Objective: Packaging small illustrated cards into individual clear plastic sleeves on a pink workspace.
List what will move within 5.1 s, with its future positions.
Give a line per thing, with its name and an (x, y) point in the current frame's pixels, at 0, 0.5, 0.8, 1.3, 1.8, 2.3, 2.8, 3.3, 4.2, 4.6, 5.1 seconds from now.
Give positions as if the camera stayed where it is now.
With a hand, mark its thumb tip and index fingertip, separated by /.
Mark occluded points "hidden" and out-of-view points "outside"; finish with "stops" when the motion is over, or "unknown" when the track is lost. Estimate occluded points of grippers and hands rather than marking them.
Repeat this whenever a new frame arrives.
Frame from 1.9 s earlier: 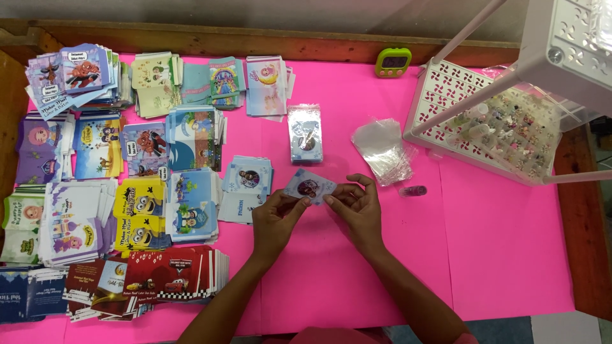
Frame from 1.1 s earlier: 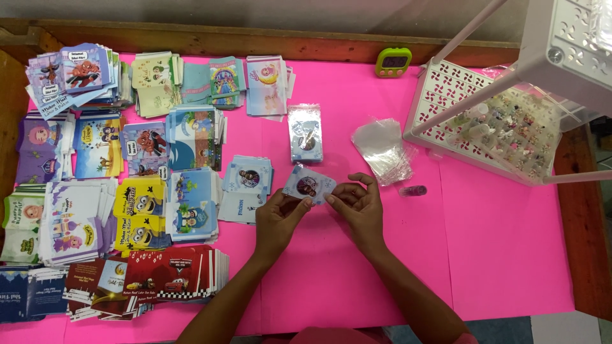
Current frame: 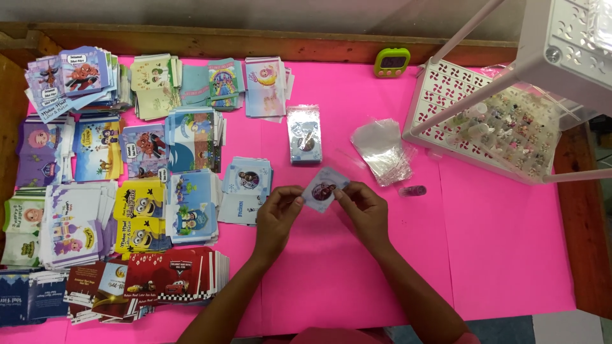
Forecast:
light blue Frozen card in clear sleeve: (324, 189) (325, 192) (328, 199) (328, 199) (330, 196) (328, 194) (328, 193) (328, 190) (325, 192) (322, 198) (309, 181)
left hand: (303, 197)/(303, 192) (308, 203)/(307, 198) (312, 207)/(311, 201) (311, 206)/(311, 201) (313, 203)/(309, 194) (312, 203)/(309, 196) (314, 206)/(308, 191) (313, 205)/(305, 189) (310, 200)/(310, 194) (305, 199)/(306, 193) (304, 197)/(302, 192)
right hand: (337, 193)/(340, 194) (337, 191)/(342, 188) (343, 187)/(364, 165) (336, 192)/(344, 184) (340, 187)/(347, 180) (339, 186)/(348, 179) (338, 187)/(347, 180) (339, 187)/(348, 180) (338, 188)/(346, 180) (336, 191)/(341, 183) (324, 198)/(322, 195)

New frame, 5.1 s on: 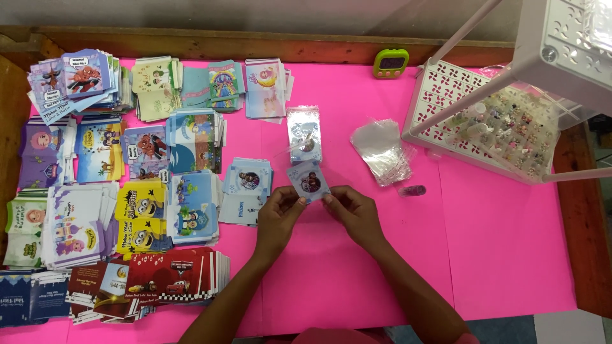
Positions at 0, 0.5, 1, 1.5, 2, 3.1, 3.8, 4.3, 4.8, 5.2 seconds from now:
light blue Frozen card in clear sleeve: (309, 182) (311, 182) (316, 184) (317, 171) (302, 142) stops
unfolded Frozen card with white back: (246, 193) (246, 193) (246, 193) (246, 193) (246, 193) (246, 193) (244, 193) (244, 194) (249, 195) (316, 205)
left hand: (305, 197)/(302, 192) (306, 200)/(304, 193) (306, 201)/(304, 195) (293, 195)/(290, 184) (293, 199)/(296, 191) (284, 196)/(274, 186) (270, 197)/(259, 192) (269, 195)/(262, 193) (273, 196)/(263, 200) (290, 206)/(291, 207)
right hand: (324, 198)/(322, 195) (330, 196)/(330, 193) (327, 199)/(330, 193) (330, 193)/(338, 182) (312, 159)/(322, 155) (329, 206)/(337, 208) (335, 210)/(337, 210) (335, 210)/(337, 210) (336, 208)/(338, 209) (347, 200)/(345, 203)

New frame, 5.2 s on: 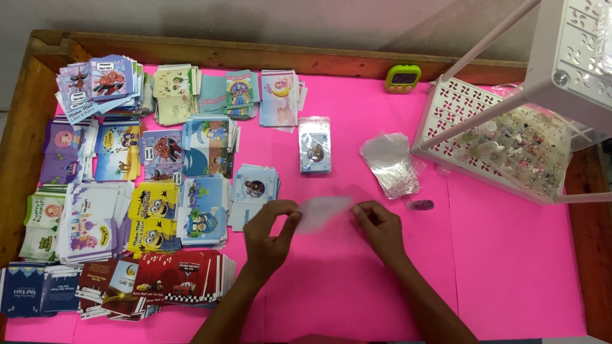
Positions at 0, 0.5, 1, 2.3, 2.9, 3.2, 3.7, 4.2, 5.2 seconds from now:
unfolded Frozen card with white back: (323, 212) (332, 232) (324, 211) stops
small purple glue tape roller: (420, 204) (420, 204) (420, 204) (356, 236) (352, 211) (351, 210) (360, 233) (360, 224) (358, 229)
left hand: (299, 212)/(300, 213) (328, 221)/(322, 206) (335, 234)/(334, 213) (323, 227)/(329, 210) (323, 227)/(329, 210) (323, 227)/(330, 210) (326, 229)/(330, 211) (327, 230)/(330, 211) (328, 230)/(322, 210)
right hand: (354, 210)/(352, 212) (347, 216)/(345, 213) (403, 210)/(445, 206) (346, 236)/(350, 228) (343, 210)/(349, 203) (341, 210)/(348, 204) (348, 232)/(355, 227) (349, 223)/(357, 218) (347, 230)/(354, 224)

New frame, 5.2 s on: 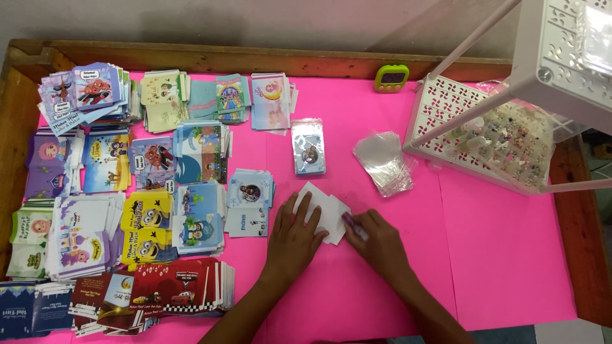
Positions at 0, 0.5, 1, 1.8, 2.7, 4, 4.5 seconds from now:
small purple glue tape roller: (355, 226) (351, 242) (342, 206) (356, 225) (355, 217) (359, 231) (355, 226)
right hand: (344, 228)/(351, 221) (342, 243)/(346, 236) (335, 208)/(341, 202) (347, 226)/(355, 221) (345, 218)/(353, 212) (347, 232)/(355, 225) (344, 227)/(351, 221)

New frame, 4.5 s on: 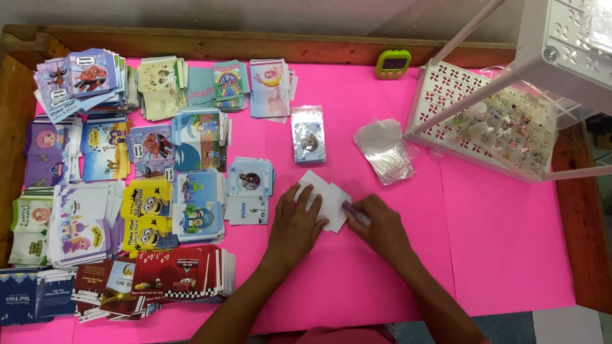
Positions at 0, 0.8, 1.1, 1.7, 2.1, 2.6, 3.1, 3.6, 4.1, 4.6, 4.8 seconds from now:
small purple glue tape roller: (357, 214) (342, 194) (343, 194) (342, 194) (348, 197) (349, 231) (354, 223) (364, 211) (352, 198) (361, 201) (352, 220)
right hand: (346, 216)/(353, 209) (334, 196)/(342, 190) (333, 194)/(342, 190) (333, 193)/(342, 189) (339, 199)/(347, 193) (341, 237)/(337, 229) (346, 228)/(349, 220) (354, 213)/(361, 206) (344, 199)/(348, 193) (352, 203)/(358, 196) (345, 227)/(349, 218)

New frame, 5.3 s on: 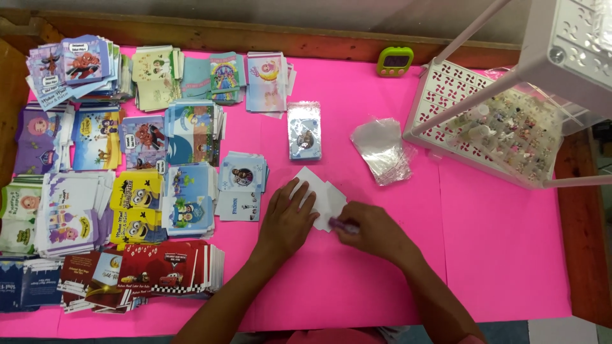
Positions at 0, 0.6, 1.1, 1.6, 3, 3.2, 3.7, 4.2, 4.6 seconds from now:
small purple glue tape roller: (344, 226) (441, 173) (430, 162) stops
left hand: (316, 213)/(314, 196) (329, 232)/(322, 203) (325, 235)/(323, 205) (307, 231)/(320, 206) (303, 235)/(318, 205) stops
right hand: (337, 232)/(338, 221) (423, 168)/(436, 160) (429, 181)/(464, 147) (336, 229)/(337, 232) (344, 219)/(352, 227) (321, 227)/(329, 236) (336, 223)/(343, 232) (323, 228)/(331, 235) (329, 226)/(336, 235)

